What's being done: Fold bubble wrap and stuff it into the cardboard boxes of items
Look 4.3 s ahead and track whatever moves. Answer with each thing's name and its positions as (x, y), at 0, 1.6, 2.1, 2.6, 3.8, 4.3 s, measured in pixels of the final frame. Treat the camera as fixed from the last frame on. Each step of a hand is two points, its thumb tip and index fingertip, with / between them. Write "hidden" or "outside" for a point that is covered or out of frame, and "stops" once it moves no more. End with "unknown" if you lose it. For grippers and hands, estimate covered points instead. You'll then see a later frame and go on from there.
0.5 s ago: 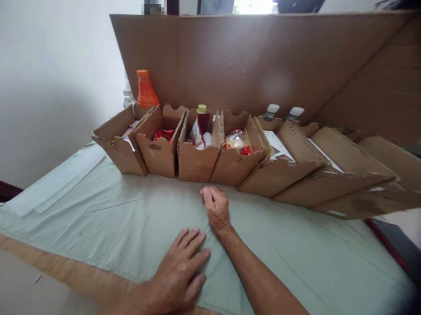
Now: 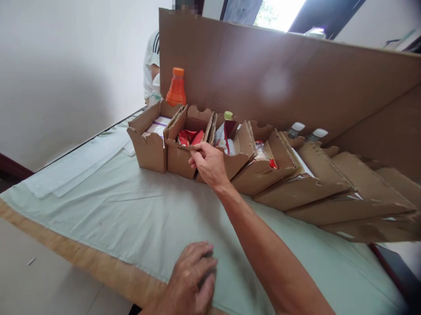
cardboard box with red snack packets: (188, 143) hidden (262, 201) stops
bubble wrap strip: (71, 166) (71, 166) (90, 154) (139, 198) outside outside
left hand: (207, 274)/(220, 263) (155, 222)/(161, 211) (71, 173)/(73, 174) (150, 223)/(149, 228) outside outside

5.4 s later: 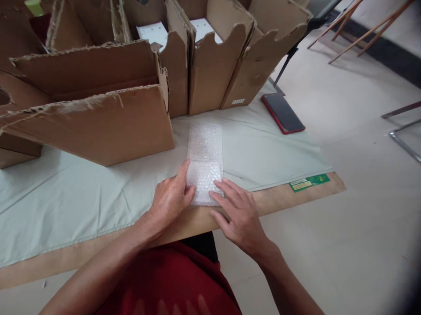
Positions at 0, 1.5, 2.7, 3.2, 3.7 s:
cardboard box with red snack packets: (92, 109) (92, 109) (92, 109) (92, 109) (111, 117)
bubble wrap strip: (205, 166) (210, 167) (165, 192) (84, 132) outside
left hand: (188, 186)/(187, 161) (197, 176)/(200, 166) (181, 197)/(185, 183) (50, 144)/outside (56, 150)/(60, 137)
right hand: (217, 205)/(210, 196) (216, 192)/(214, 182) (203, 195)/(199, 177) unknown

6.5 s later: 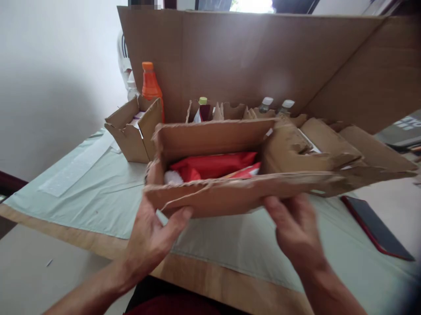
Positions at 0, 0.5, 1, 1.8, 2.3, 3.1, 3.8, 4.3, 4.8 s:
cardboard box with red snack packets: (220, 171) (151, 172) (157, 154) (170, 127) stops
cardboard box with white and purple packs: (135, 129) (135, 129) (135, 129) (135, 129) (104, 119) (193, 206) (228, 165) (223, 168) (223, 168)
bubble wrap strip: (173, 179) (138, 196) (157, 176) hidden hidden hidden hidden hidden hidden
bubble wrap strip: (78, 168) (78, 168) (78, 168) (78, 168) (78, 168) (78, 168) (78, 168) (92, 151) (141, 201)
left hand: (194, 203)/(176, 171) (159, 224)/(128, 198) (169, 208)/(147, 182) (164, 233)/(177, 212) (128, 228)/(132, 213) (151, 224)/(145, 212) (170, 205)/(173, 188) (73, 177)/(76, 179) (168, 208)/(169, 213)
right hand: (265, 194)/(259, 178) (182, 156)/(187, 143) (182, 168)/(178, 161) (179, 168)/(177, 167) (131, 134)/(129, 138) (239, 244)/(239, 199) (240, 205)/(240, 203) unknown

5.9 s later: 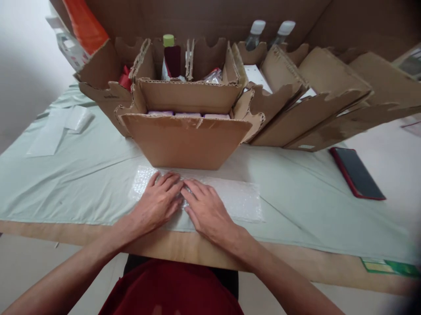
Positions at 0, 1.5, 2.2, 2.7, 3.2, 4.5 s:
bubble wrap strip: (197, 196) (282, 258) (247, 241) (244, 232) (259, 228) (239, 185)
left hand: (176, 197)/(184, 183) (266, 185)/(282, 179) (229, 213)/(235, 200) (227, 228)/(245, 217) (242, 313)/(251, 235) (231, 207)/(237, 188)
right hand: (190, 203)/(182, 189) (323, 267)/(307, 255) (286, 292)/(276, 290) unknown

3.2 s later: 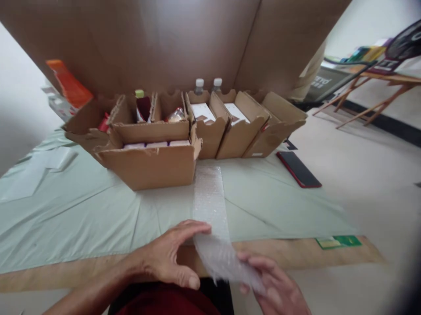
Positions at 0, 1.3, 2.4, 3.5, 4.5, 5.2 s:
bubble wrap strip: (214, 223) (207, 194) (211, 198) (203, 236) (156, 143) (154, 142)
left hand: (201, 297)/(211, 232) (204, 215)/(206, 197) (201, 219)/(204, 204) (172, 220)/(174, 219) (136, 148)/(127, 146) (140, 134)/(141, 141)
right hand: (268, 284)/(250, 264) (215, 208)/(208, 198) (214, 179)/(214, 183) (239, 236)/(239, 235) (179, 138)/(177, 140) (176, 134)/(174, 143)

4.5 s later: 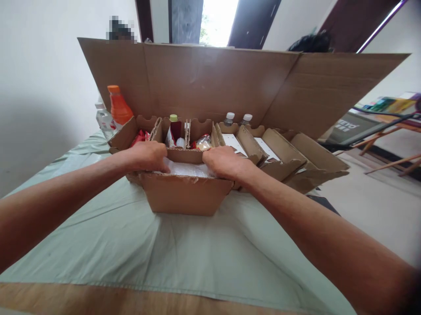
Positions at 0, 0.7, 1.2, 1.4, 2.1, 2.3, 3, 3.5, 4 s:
cardboard box with white and purple packs: (186, 184) (186, 184) (187, 183) (193, 192) (208, 243) (146, 178) (47, 198) (71, 179) (79, 160)
bubble wrap strip: (187, 170) (189, 171) (187, 169) (192, 185) (203, 234) (142, 165) (40, 192) (58, 173) (77, 149)
left hand: (168, 172)/(160, 169) (179, 163)/(175, 167) (168, 191)/(156, 173) (170, 210)/(153, 181) (158, 259)/(135, 207) (109, 219)/(83, 180) (58, 233)/outside (64, 207)/outside (96, 180)/(37, 165)
right hand: (210, 168)/(207, 170) (211, 166)/(208, 175) (209, 193)/(215, 174) (220, 213)/(225, 189) (253, 268)/(254, 241) (190, 204)/(199, 175) (96, 178)/(108, 160) (111, 208)/(112, 184) (110, 213)/(109, 190)

